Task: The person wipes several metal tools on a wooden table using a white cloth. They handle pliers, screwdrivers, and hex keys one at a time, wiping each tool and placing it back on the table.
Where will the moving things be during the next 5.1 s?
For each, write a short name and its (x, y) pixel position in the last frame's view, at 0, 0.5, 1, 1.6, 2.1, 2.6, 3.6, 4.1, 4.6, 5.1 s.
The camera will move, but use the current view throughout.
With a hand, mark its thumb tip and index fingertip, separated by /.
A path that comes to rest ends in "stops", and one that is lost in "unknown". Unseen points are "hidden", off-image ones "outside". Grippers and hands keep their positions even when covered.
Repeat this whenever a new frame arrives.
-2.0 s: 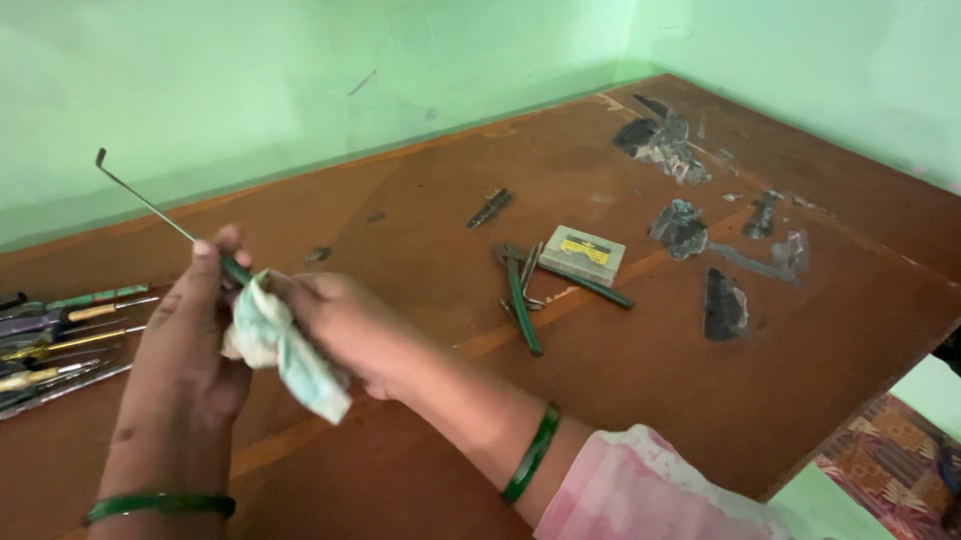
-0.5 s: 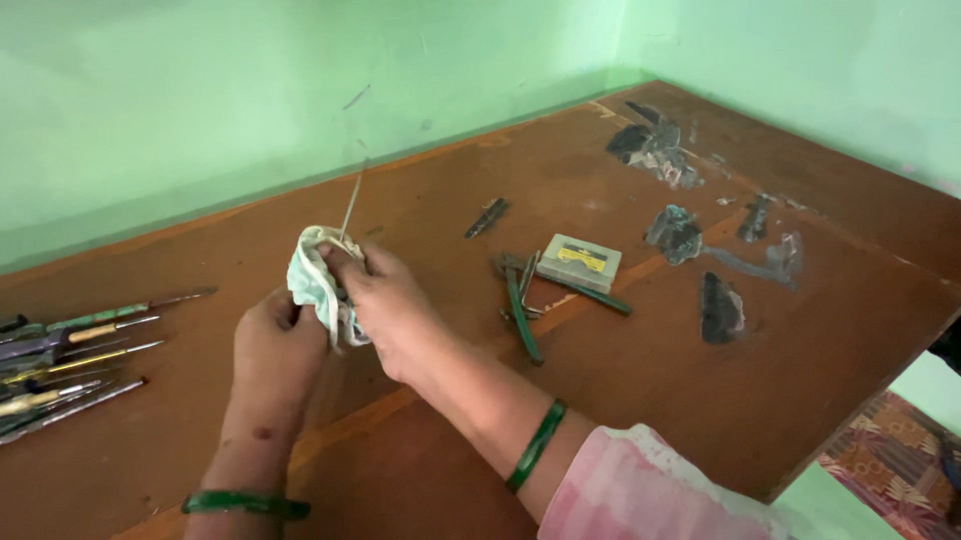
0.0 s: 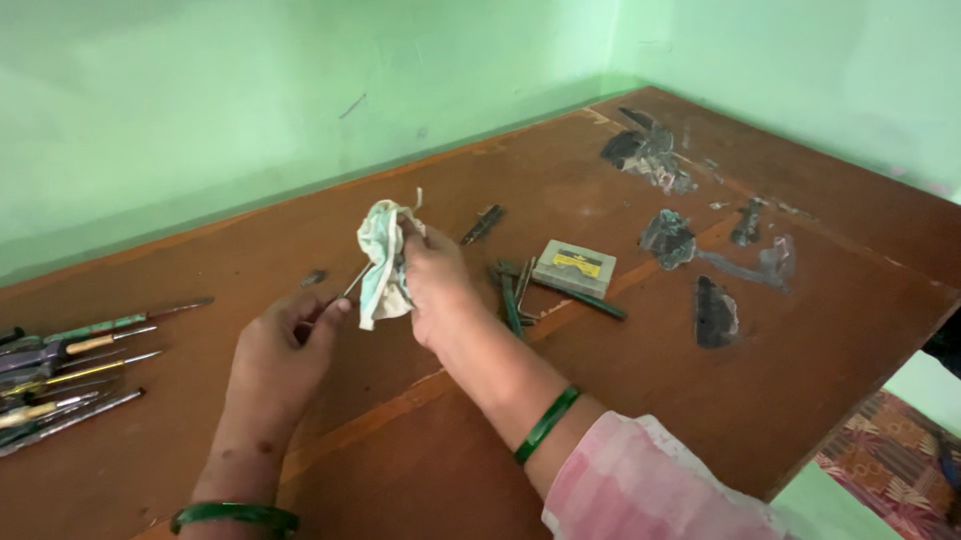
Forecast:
green-handled screwdriver with bent tip: (323, 314) (277, 315) (250, 318) (247, 332) (255, 321) (228, 256) (268, 267) (240, 273) (268, 274) (276, 281)
white cloth: (384, 262) (357, 271) (358, 278) (361, 291) (377, 267) (290, 310) (286, 275) (307, 345) (322, 331) (304, 290)
left hand: (341, 303)/(334, 300) (319, 286)/(310, 282) (296, 291)/(290, 292) (316, 289)/(325, 273) (306, 270)/(303, 269) (221, 224)/(235, 203) (271, 264)/(285, 272) (229, 271)/(248, 257) (263, 278)/(274, 263) (281, 277)/(278, 264)
right hand: (403, 216)/(379, 221) (374, 227)/(350, 240) (352, 242)/(364, 219) (370, 226)/(347, 225) (407, 218)/(388, 206) (287, 286)/(260, 281) (304, 283)/(300, 259) (279, 316)/(288, 322) (285, 310)/(282, 311) (308, 309)/(328, 301)

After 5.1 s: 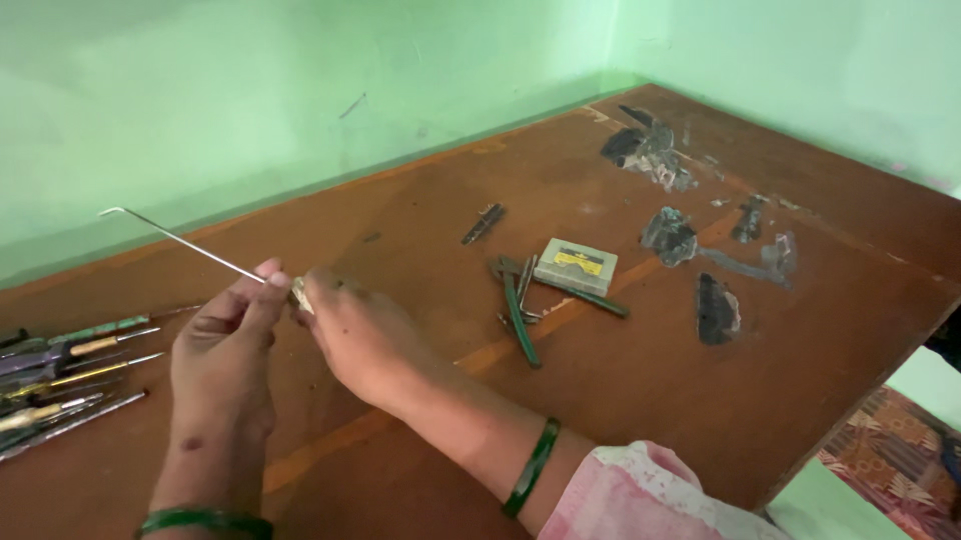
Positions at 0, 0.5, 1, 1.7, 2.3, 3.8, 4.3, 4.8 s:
green-handled screwdriver with bent tip: (273, 287) (248, 300) (253, 309) (198, 304) (255, 289) (223, 316) (164, 354) (137, 363)
white cloth: (302, 295) (293, 317) (307, 370) (283, 367) (322, 336) (282, 264) (239, 300) (166, 295)
left hand: (278, 283)/(276, 270) (238, 290)/(258, 285) (244, 305)/(250, 280) (182, 290)/(209, 279) (282, 296)/(279, 272) (237, 323)/(214, 318) (182, 339)/(187, 325) (177, 351)/(185, 342)
right hand: (306, 314)/(326, 306) (275, 334)/(303, 317) (280, 309)/(291, 365) (279, 305)/(260, 334) (318, 277)/(324, 312) (283, 218)/(282, 236) (241, 256)/(242, 280) (185, 322)/(165, 294)

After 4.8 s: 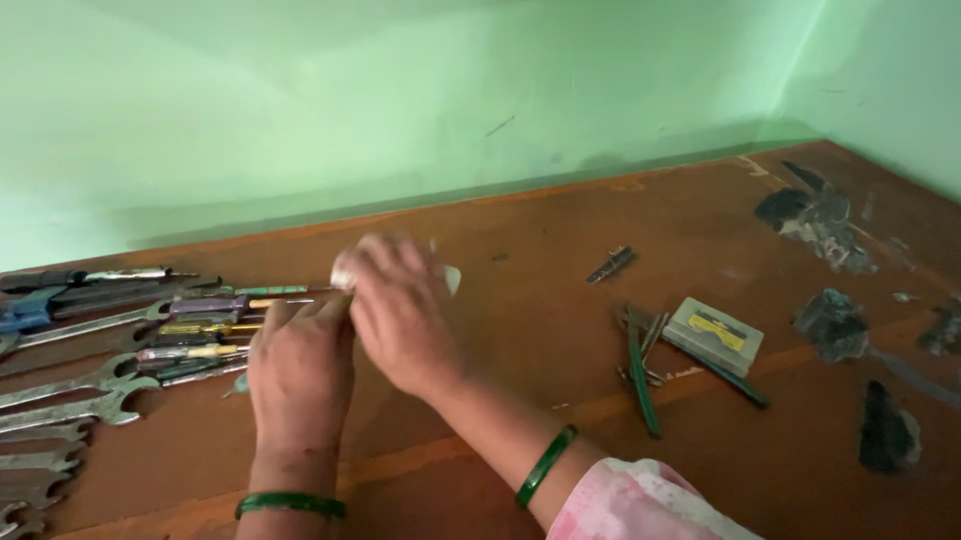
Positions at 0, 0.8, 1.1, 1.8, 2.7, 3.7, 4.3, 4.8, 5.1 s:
green-handled screwdriver with bent tip: (312, 322) (307, 320) (326, 318) (317, 304) (300, 297) (301, 247) (323, 272) (329, 281) (324, 290)
white cloth: (360, 274) (377, 275) (424, 271) (404, 377) stops
left hand: (343, 319)/(348, 312) (355, 301)/(352, 299) (371, 308)/(374, 301) (331, 287)/(328, 270) (295, 288)/(307, 283) (293, 243)/(294, 239) (193, 202)/(231, 249) (227, 195)/(279, 238) (253, 207)/(295, 249)
right hand: (360, 298)/(351, 271) (381, 276)/(382, 262) (440, 207)/(421, 231) (415, 283)/(406, 275) (331, 339)/(315, 327) (342, 248)/(329, 248) (351, 263)/(352, 271) (355, 268)/(345, 272) (349, 281)/(346, 284)

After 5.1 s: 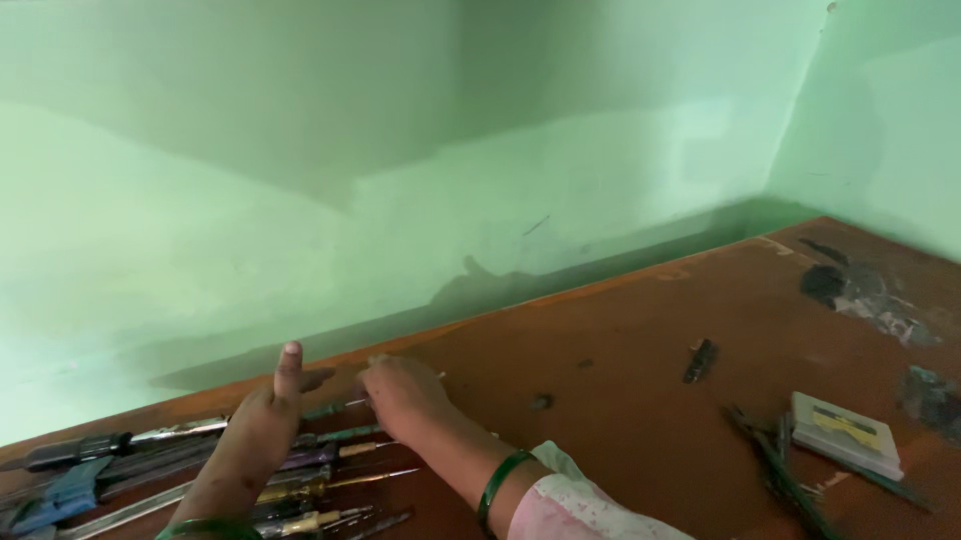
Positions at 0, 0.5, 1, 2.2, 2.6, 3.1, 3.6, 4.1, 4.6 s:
green-handled screwdriver with bent tip: (345, 405) (332, 409) (367, 403) stops
white cloth: (553, 457) (553, 457) (553, 457) (689, 397) (692, 432) (703, 429) (691, 407) (704, 408) (714, 387)
green-handled pliers: (784, 457) (784, 457) (784, 457) (784, 457) (784, 457) (784, 457) (783, 462) (822, 451) (801, 437)
left hand: (289, 338)/(325, 372) (312, 347)/(319, 383) (327, 342)/(346, 358) (565, 310)/(572, 337) (676, 314)/(671, 348) (684, 354)/(668, 376) (682, 417)/(681, 400) (691, 421)/(697, 392) (645, 377)/(654, 369)
right hand: (382, 398)/(377, 401) (345, 401)/(356, 406) (376, 419)/(396, 411) (684, 365)/(671, 365) (707, 442)/(699, 412) (742, 450)/(711, 431) (736, 416)/(703, 385) (731, 415)/(720, 397) (724, 395)/(716, 363)

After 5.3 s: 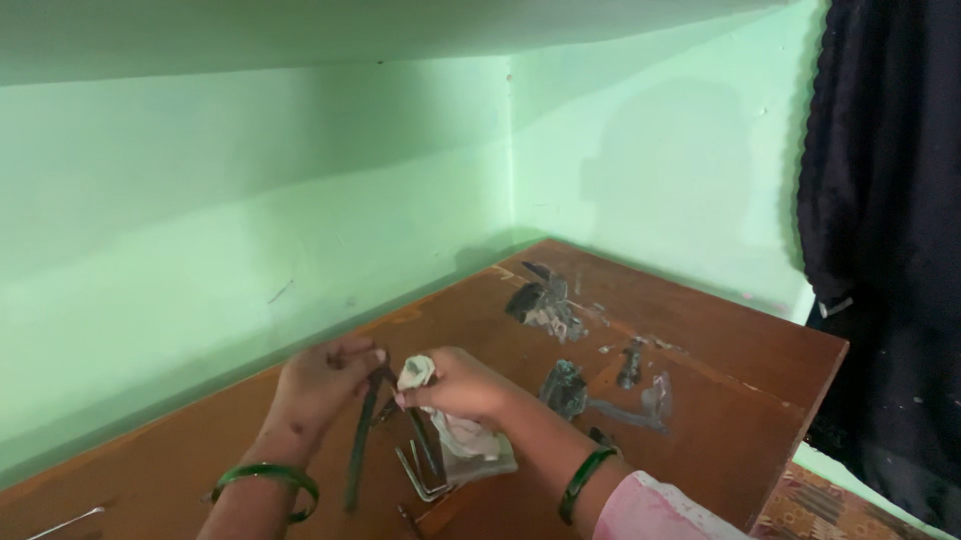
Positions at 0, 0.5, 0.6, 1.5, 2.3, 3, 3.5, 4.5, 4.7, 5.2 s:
white cloth: (451, 417) (472, 396) (482, 396) (445, 474) (415, 475) (417, 411) (397, 392) (305, 425) (277, 437) (204, 513)
green-handled pliers: (387, 417) (412, 377) (425, 372) (473, 377) stops
dark hex key: (408, 522) (408, 522) (408, 522) (408, 522) (383, 449) (361, 385) (358, 377) (286, 393) (259, 407) (177, 482)
thin silver hex key: (408, 474) (408, 474) (408, 474) hidden (339, 456) (333, 450) stops
thick silver hex key: (422, 474) (422, 474) (422, 474) (430, 491) (355, 474) (366, 472) stops
left hand: (378, 356)/(374, 353) (397, 347)/(393, 339) (411, 341)/(406, 333) (373, 374)/(380, 365) (318, 402)/(330, 394) (339, 384)/(353, 380) (338, 363)/(336, 383) (281, 392)/(276, 430) (258, 406)/(260, 436) (174, 472)/(182, 507)
right hand: (398, 401)/(402, 393) (431, 370)/(434, 365) (444, 365)/(448, 363) (412, 490)/(411, 458) (383, 478)/(384, 461) (382, 392)/(377, 377) (378, 348)/(381, 340) (299, 401)/(305, 392) (276, 414)/(280, 405) (205, 486)/(206, 467)

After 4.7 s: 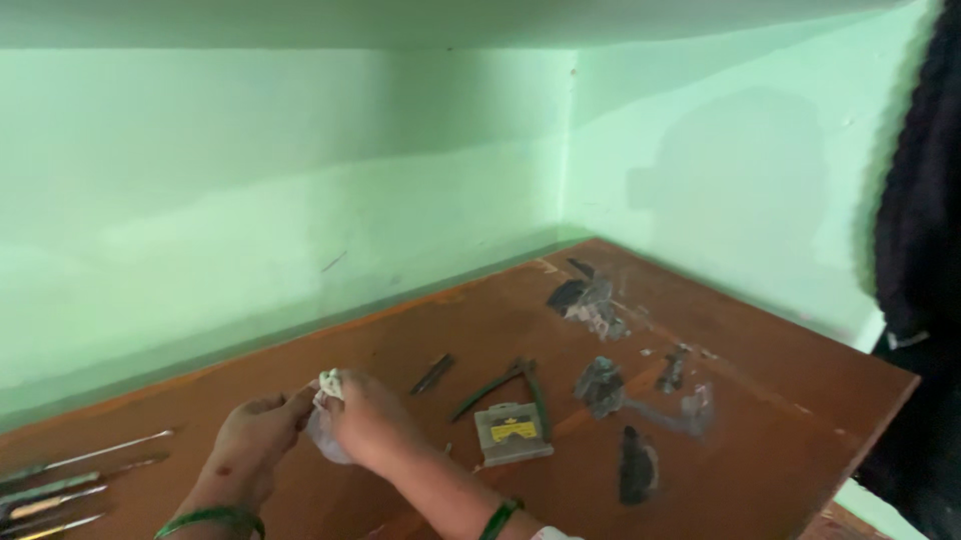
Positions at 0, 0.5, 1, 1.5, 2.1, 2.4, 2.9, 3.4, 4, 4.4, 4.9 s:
white cloth: (326, 420) (258, 482) (257, 506) (255, 491) (260, 483) (253, 468) (254, 462) (257, 476) (248, 512) (238, 520) (251, 507)
dark hex key: (312, 390) (240, 449) (241, 456) (240, 439) (249, 432) hidden hidden hidden (199, 451) (223, 452) (227, 431)
left hand: (311, 389)/(311, 418) (235, 441)/(239, 474) (225, 452)/(250, 450) (224, 441)/(248, 434) (232, 433)/(239, 402) (230, 430)/(239, 411) (234, 433)/(244, 414) (232, 431)/(240, 410) (159, 434)/(153, 411) (207, 428)/(204, 407) (217, 428)/(228, 439)
right hand: (326, 398)/(331, 390) (260, 458)/(263, 440) (262, 448)/(249, 460) (257, 435)/(253, 441) (270, 424)/(255, 433) (256, 449)/(266, 426) (254, 449)/(270, 426) (252, 455)/(264, 429) (254, 451)/(241, 463) (238, 452)/(225, 460) (243, 448)/(252, 450)

